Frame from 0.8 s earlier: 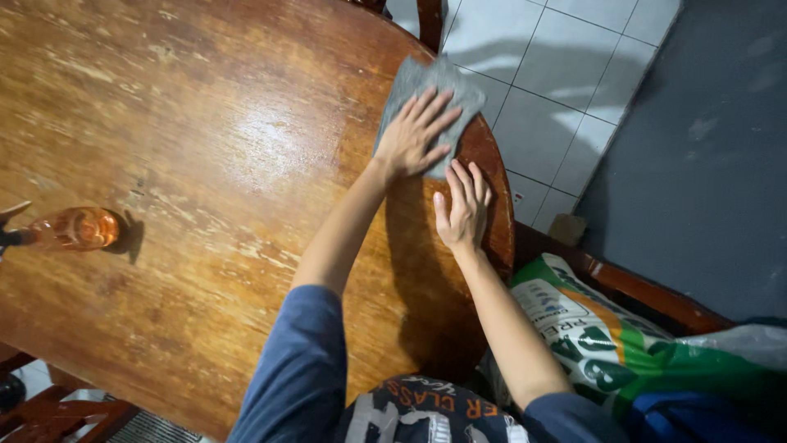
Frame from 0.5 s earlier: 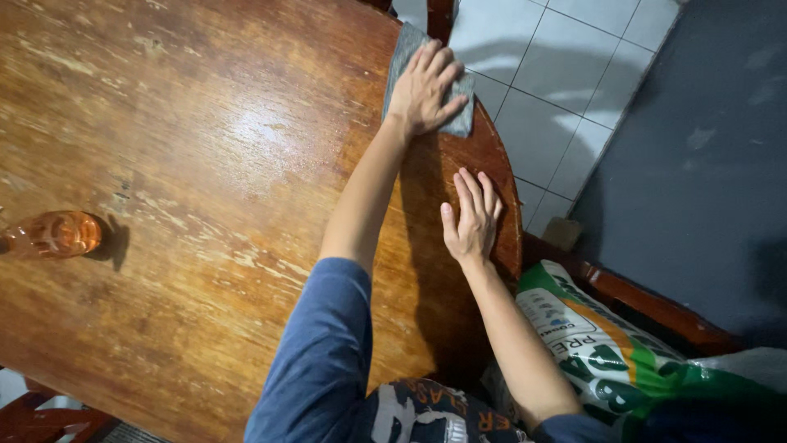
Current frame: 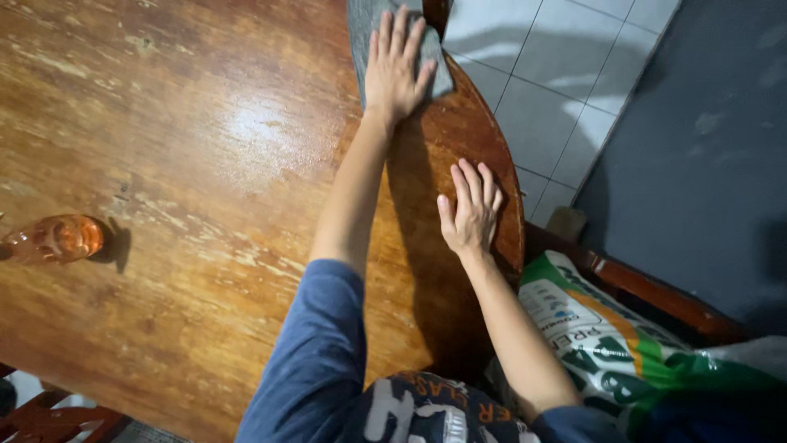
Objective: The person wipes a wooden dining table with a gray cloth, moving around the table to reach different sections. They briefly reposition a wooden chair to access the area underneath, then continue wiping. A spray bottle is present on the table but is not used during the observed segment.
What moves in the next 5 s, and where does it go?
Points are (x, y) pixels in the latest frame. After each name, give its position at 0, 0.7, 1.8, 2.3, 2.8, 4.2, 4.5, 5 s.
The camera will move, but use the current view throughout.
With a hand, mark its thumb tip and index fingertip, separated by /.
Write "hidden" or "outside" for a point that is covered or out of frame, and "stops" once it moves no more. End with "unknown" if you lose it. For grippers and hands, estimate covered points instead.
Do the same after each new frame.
gray cloth: (396, 52) (370, 77) (366, 175) (393, 206) (385, 209) (395, 221) (355, 189) (424, 223)
left hand: (434, 60)/(419, 19) (409, 82)/(387, 41) (391, 188)/(365, 156) (420, 225)/(398, 187) (425, 221)/(400, 187) (432, 240)/(412, 203) (388, 204)/(358, 171) (461, 252)/(450, 211)

